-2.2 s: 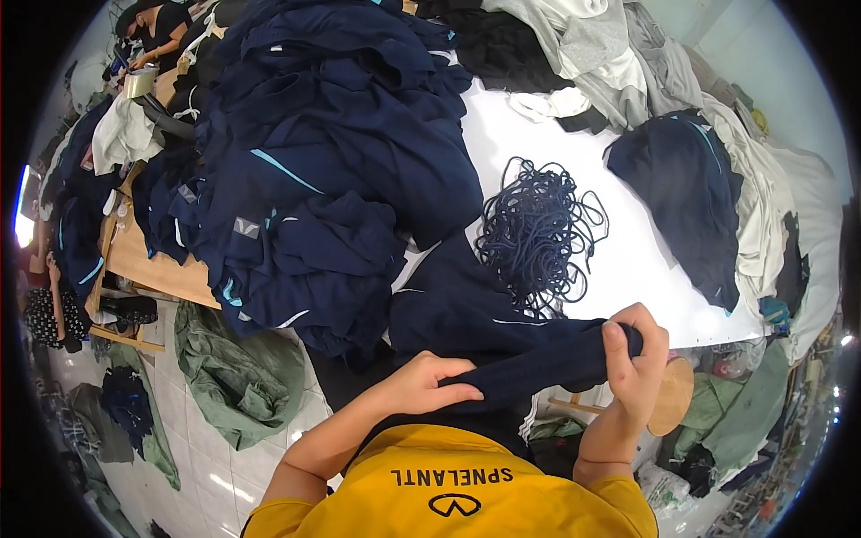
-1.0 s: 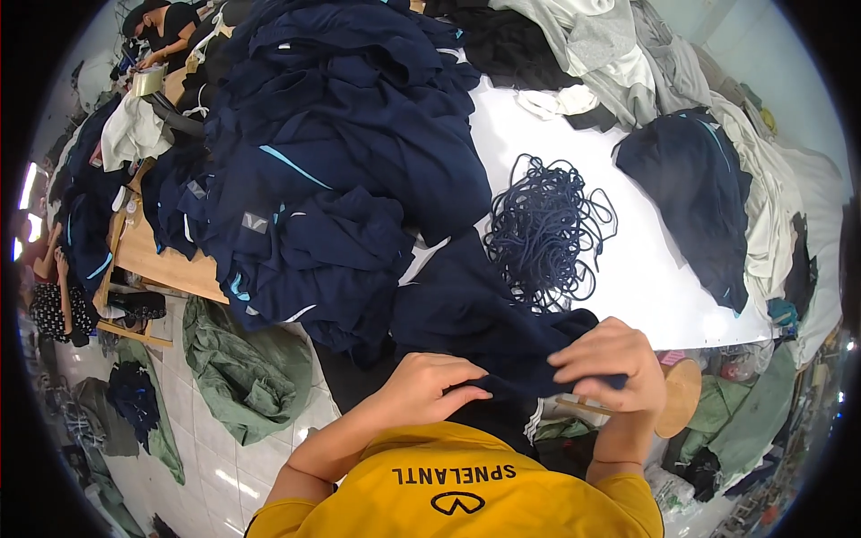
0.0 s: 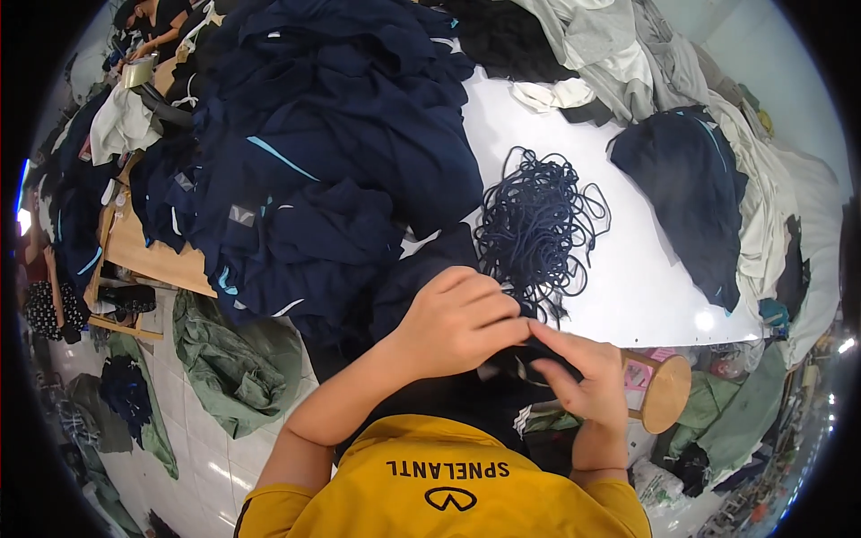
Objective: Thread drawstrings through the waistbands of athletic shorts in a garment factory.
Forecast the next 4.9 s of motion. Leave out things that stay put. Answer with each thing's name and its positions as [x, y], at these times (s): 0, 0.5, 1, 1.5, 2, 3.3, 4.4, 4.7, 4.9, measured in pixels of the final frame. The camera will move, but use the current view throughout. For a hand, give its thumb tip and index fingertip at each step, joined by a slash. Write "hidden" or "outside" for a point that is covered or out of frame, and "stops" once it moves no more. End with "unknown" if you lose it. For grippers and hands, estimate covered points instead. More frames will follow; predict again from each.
navy athletic shorts: [430, 273] [475, 325] [454, 311] [452, 303] [488, 325] [503, 316] [476, 316] [481, 329] [488, 315]
left hand: [508, 339]/[519, 328] [475, 391]/[472, 375] [479, 397]/[488, 383] [370, 288]/[385, 266] [459, 349]/[463, 333] [465, 332]/[474, 330] [467, 398]/[484, 383] [414, 336]/[432, 328] [453, 332]/[473, 327]
right hand: [536, 366]/[536, 329] [562, 384]/[583, 380] [482, 443]/[471, 373] [494, 420]/[549, 338] [566, 374]/[565, 367] [511, 385]/[550, 340] [494, 442]/[493, 360] [561, 398]/[567, 324] [533, 382]/[559, 319]

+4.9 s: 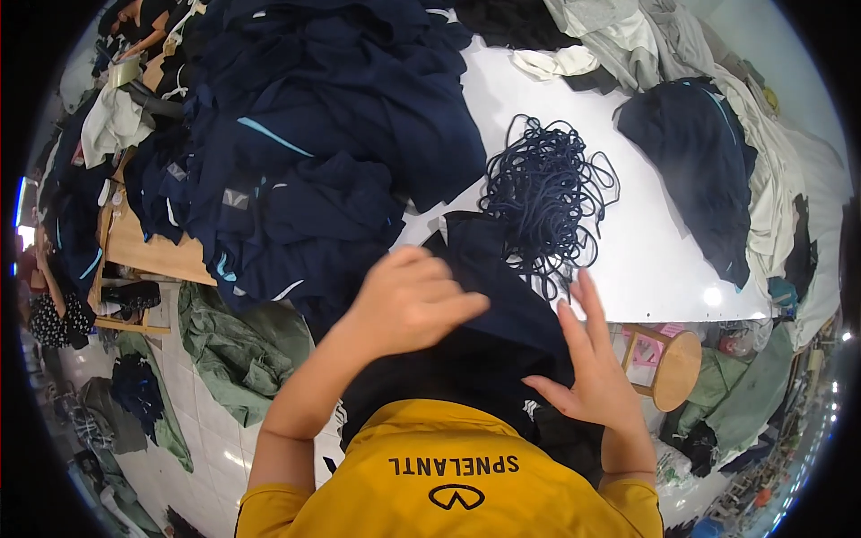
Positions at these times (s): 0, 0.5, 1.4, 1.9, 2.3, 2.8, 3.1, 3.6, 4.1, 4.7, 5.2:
navy athletic shorts: [491, 289] [498, 299] [489, 296] [486, 291] [483, 289] [486, 294] [488, 292] [487, 293] [491, 295] [480, 269] [571, 282]
metal threading needle: hidden hidden hidden hidden hidden hidden hidden hidden [468, 286] [298, 266] [216, 255]
left hand: [455, 309]/[476, 303] [488, 353]/[489, 341] [470, 334]/[467, 338] [487, 359]/[481, 361] [500, 365]/[491, 368] [471, 347]/[446, 362] [491, 361]/[462, 368] [503, 359]/[476, 373] [438, 276]/[462, 264] [407, 262]/[423, 263] [134, 244]/[145, 227]
right hand: [542, 360]/[567, 292] [586, 343]/[613, 342] [532, 346]/[559, 352] [539, 351]/[537, 351] [532, 352]/[519, 352] [518, 360]/[539, 355] [537, 353]/[547, 356] [541, 354]/[561, 358] [517, 316]/[531, 332] [512, 285]/[527, 218] [653, 279]/[665, 262]

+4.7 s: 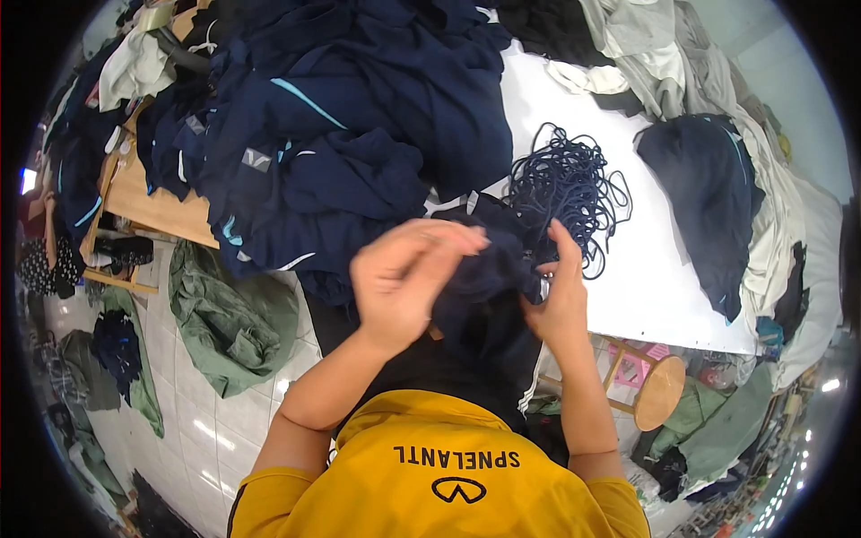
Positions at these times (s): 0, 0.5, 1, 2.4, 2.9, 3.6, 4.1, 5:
navy athletic shorts: [495, 266] [571, 294] [519, 276] [515, 269] [494, 240] [520, 325] [705, 200] [705, 200]
metal threading needle: [320, 236] [229, 213] [392, 211] [393, 225] hidden hidden hidden [429, 360]
navy drawstring: hidden [388, 267] [465, 260] hidden hidden hidden hidden hidden
left hand: [452, 245]/[466, 249] [144, 188]/[158, 173] [328, 185]/[338, 178] [337, 206]/[351, 201] [355, 181]/[350, 148] [498, 428]/[531, 378] [433, 298]/[435, 275] [446, 309]/[465, 264]
right hand: [528, 286]/[556, 223] [654, 301]/[666, 287] [473, 276]/[466, 263] [485, 288]/[489, 270] [627, 238]/[656, 216] [480, 295]/[466, 248] [666, 225]/[665, 215] [463, 321]/[445, 298]

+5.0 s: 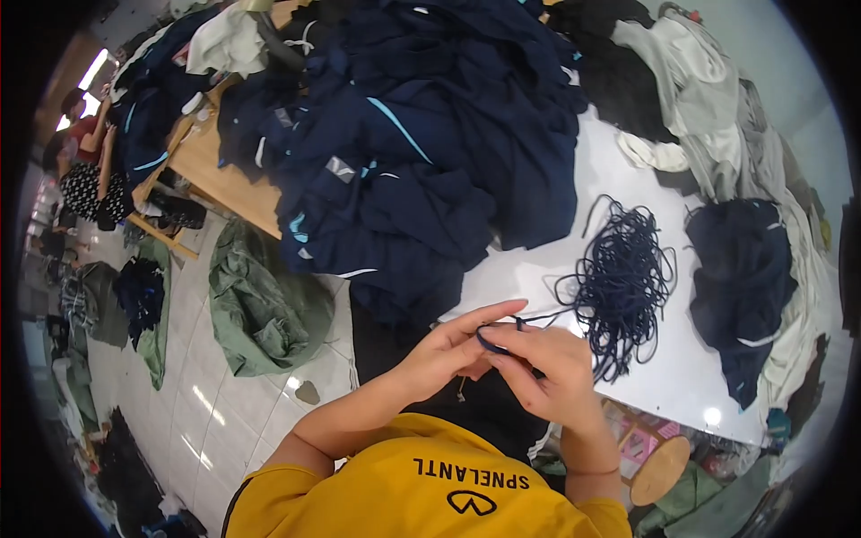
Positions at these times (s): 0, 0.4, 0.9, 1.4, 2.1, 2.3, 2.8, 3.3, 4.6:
metal threading needle: [463, 386] [352, 269] [340, 279] hidden hidden hidden [429, 277] [423, 292] [436, 332]
navy drawstring: [500, 334] [425, 294] [483, 283] [519, 346] [541, 341] [546, 340] [534, 317] [493, 321] [505, 340]
left hand: [489, 343]/[513, 308] [313, 206]/[329, 196] [305, 215]/[314, 206] [542, 299]/[559, 282] [551, 349]/[544, 351] [520, 352]/[525, 350] [379, 237]/[385, 225] [373, 245]/[378, 235] [404, 268]/[422, 270]
right hand: [503, 356]/[493, 332] [549, 394]/[545, 378] [700, 356]/[704, 345] [542, 357]/[534, 353] [564, 309]/[553, 293] [597, 311]/[593, 295] [529, 333]/[522, 337] [495, 334]/[493, 343] [521, 323]/[508, 315]

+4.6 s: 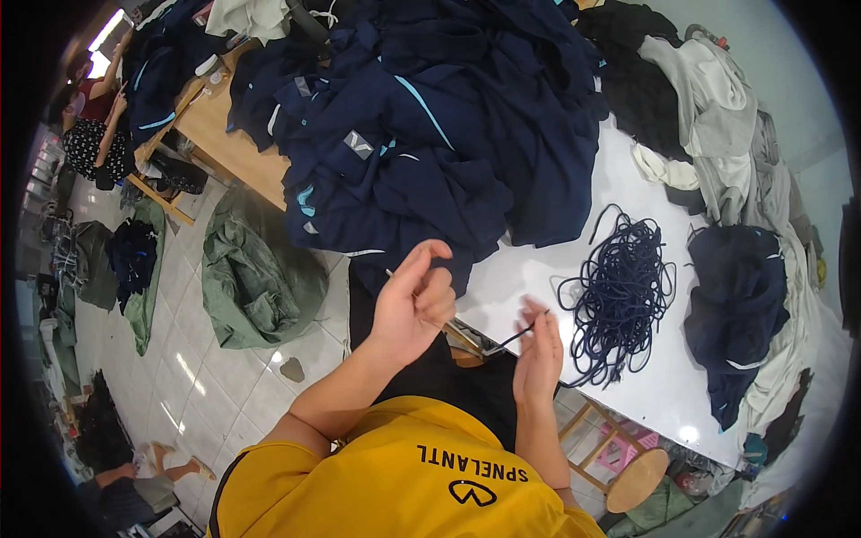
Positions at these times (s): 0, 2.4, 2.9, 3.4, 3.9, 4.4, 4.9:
metal threading needle: [451, 324] [578, 251] [575, 257] [583, 236] [682, 270] [580, 227] [545, 193]
navy drawstring: [511, 338] [522, 334] [536, 343] [531, 332] [521, 324] [507, 313] [505, 305]
navy shorts with light blue stripe: [509, 141] [509, 150] [513, 152] [503, 160] [547, 193] [453, 156] [462, 155]
right hand: [529, 323]/[516, 312] [548, 277]/[560, 291] [552, 277]/[558, 290] [550, 251]/[563, 268] [603, 322]/[611, 250] [542, 253]/[551, 255] [530, 215]/[543, 205]

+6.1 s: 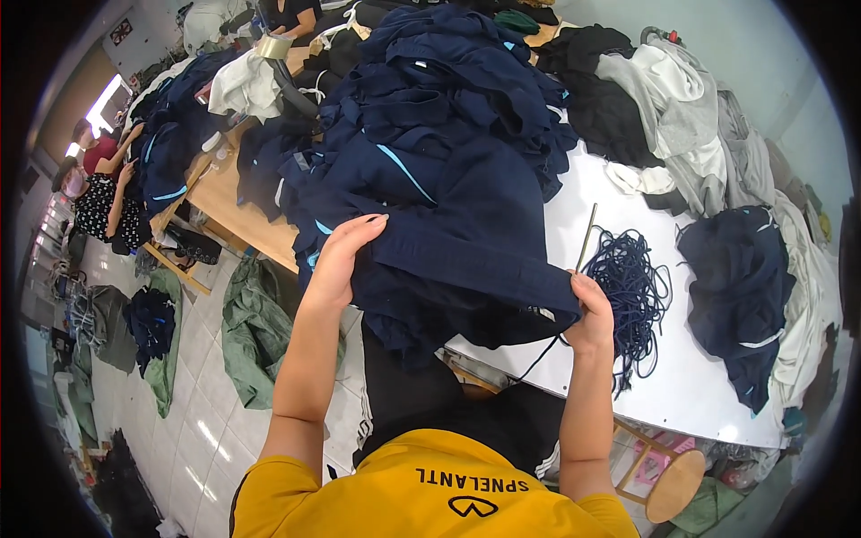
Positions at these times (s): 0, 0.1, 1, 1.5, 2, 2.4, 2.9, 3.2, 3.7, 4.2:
metal threading needle: [587, 239] [587, 238] [493, 314] [562, 316] [514, 313] [509, 323] [524, 301] [494, 313] [464, 317] [472, 329]
navy drawstring: [538, 358] [537, 358] hidden hidden [535, 382] [537, 381] [541, 379] [534, 376] [522, 372] [511, 367]
navy shorts with light blue stripe: [457, 256] [459, 256] [368, 190] [437, 267] [434, 270] [433, 271] [433, 275] [426, 269] [419, 269] [417, 267]
left hand: [379, 221]/[396, 217] [382, 222]/[396, 220] [232, 55]/[159, 91] [454, 264]/[456, 223] [453, 238]/[446, 240] [470, 242]/[469, 244] [456, 263]/[449, 264] [414, 283]/[415, 278] [423, 292]/[430, 286] [440, 333]/[431, 323]
right hand: [574, 277]/[553, 274] [575, 276]/[553, 270] [537, 362]/[516, 321] [559, 351]/[550, 326] [534, 344]/[525, 321] [533, 350]/[523, 331] [547, 332]/[539, 314] [520, 337]/[511, 322] [492, 337]/[484, 326] [501, 341]/[487, 336]

